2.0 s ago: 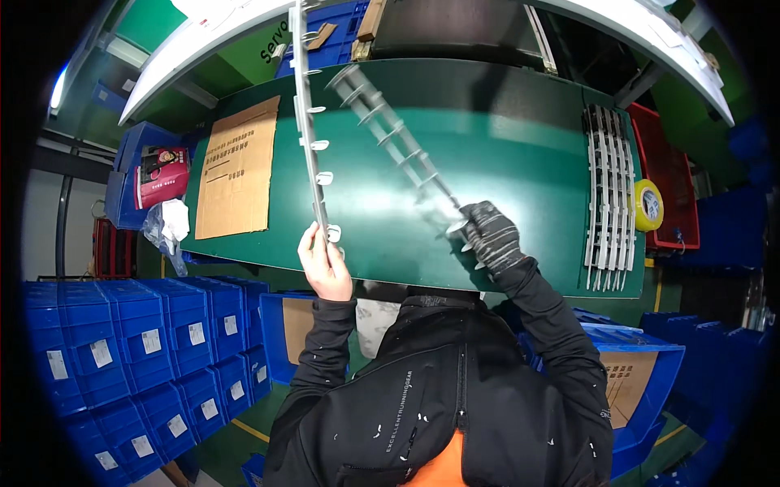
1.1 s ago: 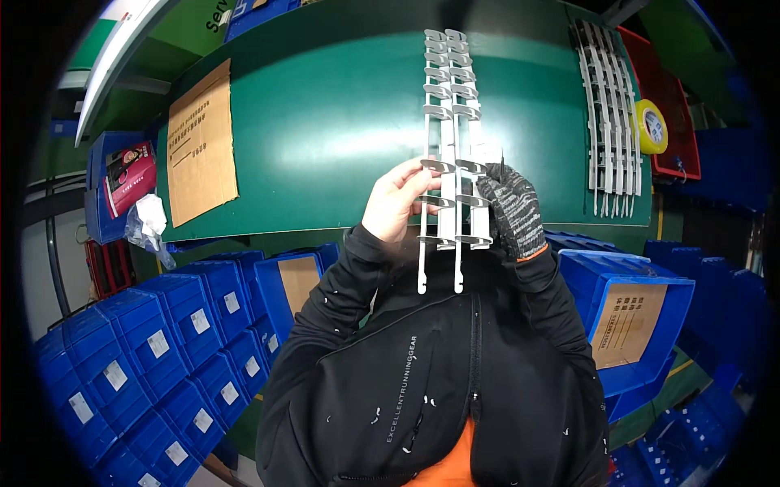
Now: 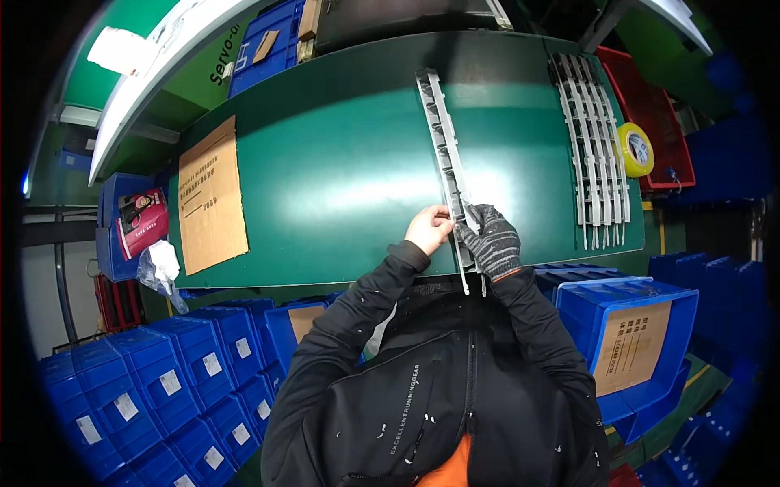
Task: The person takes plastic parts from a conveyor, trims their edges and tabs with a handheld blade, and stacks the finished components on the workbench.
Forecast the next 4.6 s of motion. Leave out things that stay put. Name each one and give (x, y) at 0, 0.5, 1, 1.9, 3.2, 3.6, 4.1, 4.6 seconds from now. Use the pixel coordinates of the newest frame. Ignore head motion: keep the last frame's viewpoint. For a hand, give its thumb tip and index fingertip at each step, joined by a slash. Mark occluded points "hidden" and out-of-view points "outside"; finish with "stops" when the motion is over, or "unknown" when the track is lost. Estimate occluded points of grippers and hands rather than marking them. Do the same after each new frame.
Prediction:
long grey plastic rail with tabs: (444, 170) (457, 156) (553, 151) (555, 141) stops
long grey plastic rail with tabs: (455, 168) (465, 154) (559, 150) (562, 141) stops
long grey plastic rail with tabs: hidden hidden hidden hidden (436, 16) (380, 158) (371, 110) (379, 179)
long grey plastic rail with tabs: hidden hidden hidden hidden hidden (459, 66) (463, 87) (422, 190)
small handheld trimming blade: hidden hidden (510, 244) hidden hidden hidden (444, 154) (478, 240)
left hand: (452, 224)/(451, 213) (467, 175)/(453, 164) (563, 155)/(544, 140) (318, 30)/(309, 25) (425, 37)/(420, 47) (359, 262)/(355, 268) (382, 170)/(371, 173) (373, 193)/(346, 181)
right hand: (462, 226)/(473, 210) (466, 226)/(483, 200) (509, 254)/(511, 251) (523, 254)/(523, 261) (517, 258)/(517, 264) (520, 251)/(518, 257) (444, 158)/(454, 151) (469, 262)/(469, 262)

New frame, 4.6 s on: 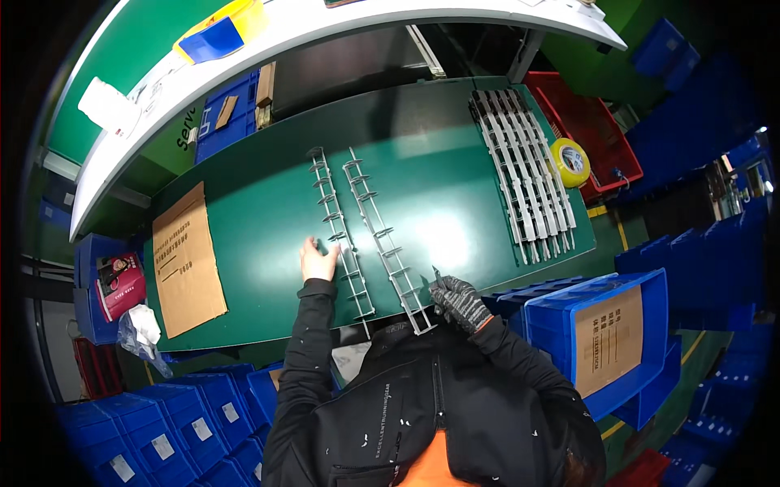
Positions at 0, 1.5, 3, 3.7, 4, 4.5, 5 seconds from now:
long grey plastic rail with tabs: (340, 234) (370, 293) (382, 290) (385, 292) (386, 292) (387, 293) (388, 298)
small handheld trimming blade: (436, 274) (434, 234) (426, 252) (408, 278) (411, 280) (438, 258) (416, 259)
left hand: (336, 247)/(311, 239) (372, 302)/(380, 290) (382, 300)/(393, 290) (386, 298)/(396, 283) unknown
right hand: (432, 295)/(432, 295) (439, 245)/(430, 251) (435, 261)/(432, 262) (422, 287)/(424, 278) (422, 286)/(427, 279) (442, 267)/(445, 263) (426, 270)/(425, 266)

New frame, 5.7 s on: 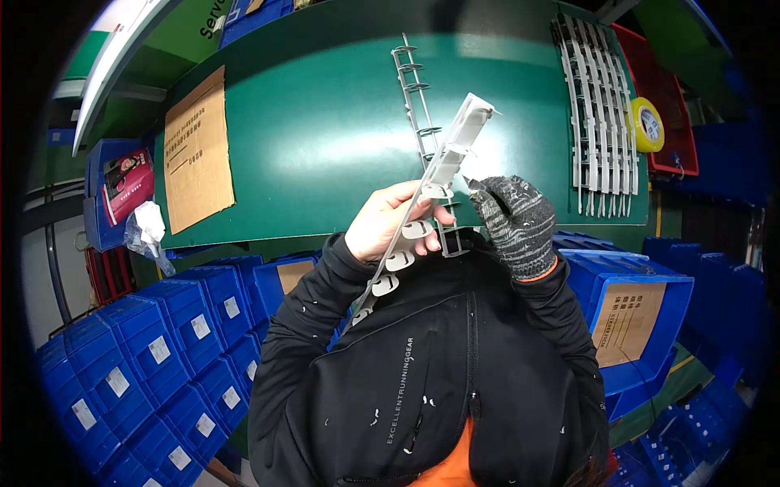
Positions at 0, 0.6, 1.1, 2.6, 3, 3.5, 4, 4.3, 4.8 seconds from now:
long grey plastic rail with tabs: (418, 213) (421, 213) (484, 177) (486, 170) (452, 161) (470, 145) (504, 140) (534, 131) (473, 91)
small handheld trimming blade: (469, 183) (472, 183) hidden hidden (480, 161) (483, 176) (468, 176) (459, 175) (445, 175)
left hand: (425, 195)/(442, 190) (430, 194)/(447, 192) (414, 213)/(438, 199) (419, 199)/(429, 205) (430, 211)/(428, 206) (438, 206)/(433, 198) (410, 202)/(419, 178) (401, 217)/(407, 215) (411, 183)/(419, 191)
right hand: (481, 196)/(485, 189) (484, 195)/(488, 190) (593, 126)/(561, 117) (523, 174)/(510, 183) (491, 176)/(490, 178) (480, 196)/(479, 194) (516, 153)/(506, 156) (502, 166)/(497, 160) (455, 189)/(455, 181)

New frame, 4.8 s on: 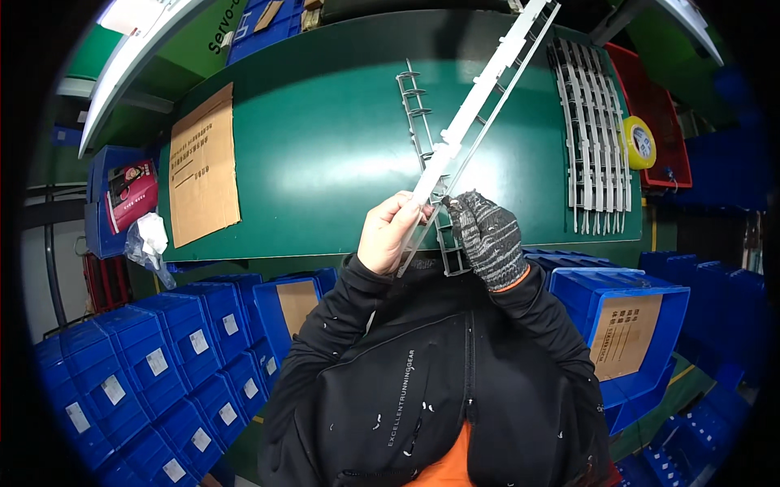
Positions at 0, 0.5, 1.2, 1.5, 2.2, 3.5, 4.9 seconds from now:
long grey plastic rail with tabs: (473, 119) (478, 120) (479, 136) (433, 154) (368, 150) (381, 141) (381, 141)
long grey plastic rail with tabs: (425, 158) (425, 158) (425, 158) (425, 158) (428, 160) (381, 241) (334, 202)
small handheld trimming blade: (446, 200) (447, 214) (446, 207) (446, 205) hidden (417, 206) hidden
left hand: (415, 207)/(422, 215) (424, 206)/(424, 212) (434, 221)/(437, 193) (386, 190)/(413, 194) (354, 193)/(364, 189) (407, 178)/(416, 181) (161, 238)/(181, 259)
right hand: (456, 213)/(456, 205) (455, 222)/(447, 232) (473, 165)/(462, 168) (461, 210)/(455, 207) (422, 201)/(439, 182) (428, 222)/(432, 217) (462, 178)/(449, 181)

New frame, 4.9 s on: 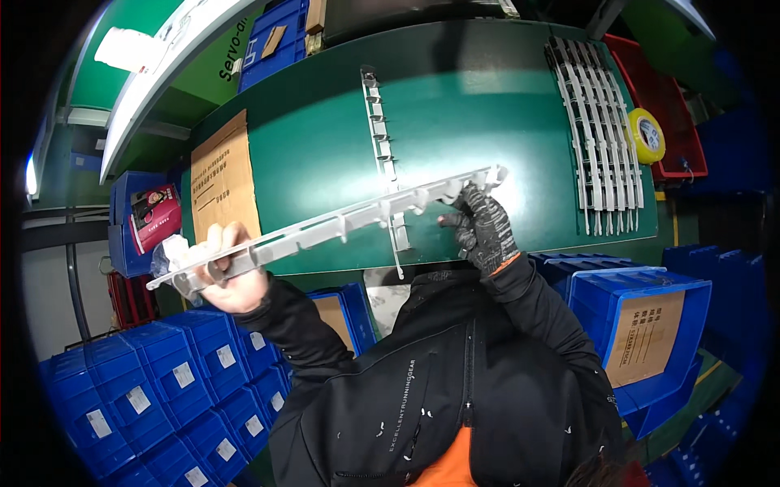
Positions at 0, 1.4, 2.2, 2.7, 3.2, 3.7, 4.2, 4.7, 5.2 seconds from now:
long grey plastic rail with tabs: (341, 223) (412, 225) (410, 227) (424, 220) (419, 222) (487, 187) (463, 143) (482, 145) (473, 142)
small handheld trimming blade: hidden (447, 214) (446, 217) (451, 189) (480, 199) (475, 195) (471, 192) (459, 204) (455, 206)
left hand: (184, 263)/(203, 281) (410, 195)/(434, 206) (408, 196)/(432, 206) (423, 205)/(417, 220) (429, 201)/(419, 216) (398, 240)/(408, 239) (399, 213)/(396, 241) (425, 210)/(437, 224) (432, 210)/(440, 222)
right hand: (465, 190)/(454, 193) (457, 224)/(466, 222) (456, 230)/(466, 229) (467, 203)/(464, 200) (489, 221)/(477, 229) (574, 143)/(562, 143) (486, 202)/(475, 201) (474, 217)/(474, 219) (470, 222)/(472, 214)

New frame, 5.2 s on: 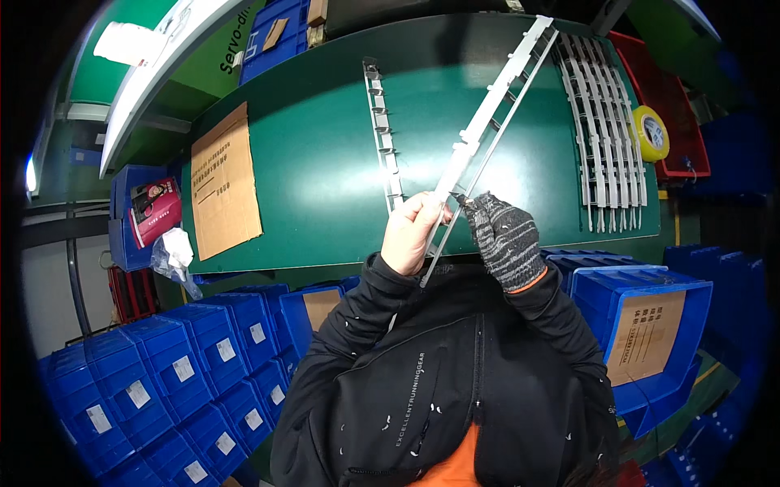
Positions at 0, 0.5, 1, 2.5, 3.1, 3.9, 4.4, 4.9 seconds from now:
long grey plastic rail with tabs: (388, 155) (388, 155) (382, 150) (438, 167) (448, 178) (456, 147) (527, 135) (557, 125)
long grey plastic rail with tabs: (479, 134) (479, 152) (541, 142) (469, 164) (477, 176) (465, 146) (533, 134) (562, 125)
small handheld trimming blade: (459, 198) hidden hidden (491, 180) (498, 192) (491, 220) (487, 235) (499, 224)
left hand: (436, 202)/(444, 214) (470, 221)/(465, 207) (391, 196)/(379, 187) (433, 191)/(439, 177) (438, 202)/(448, 191) (453, 162)/(440, 153) (531, 132)/(515, 123) (549, 121)/(541, 122)
right hand: (475, 214)/(477, 207) (467, 196)/(483, 174) (541, 186)/(548, 180) (482, 201)/(475, 201) (485, 218)/(481, 213) (470, 208)/(483, 181) (489, 246)/(492, 234) (494, 234)/(498, 229)

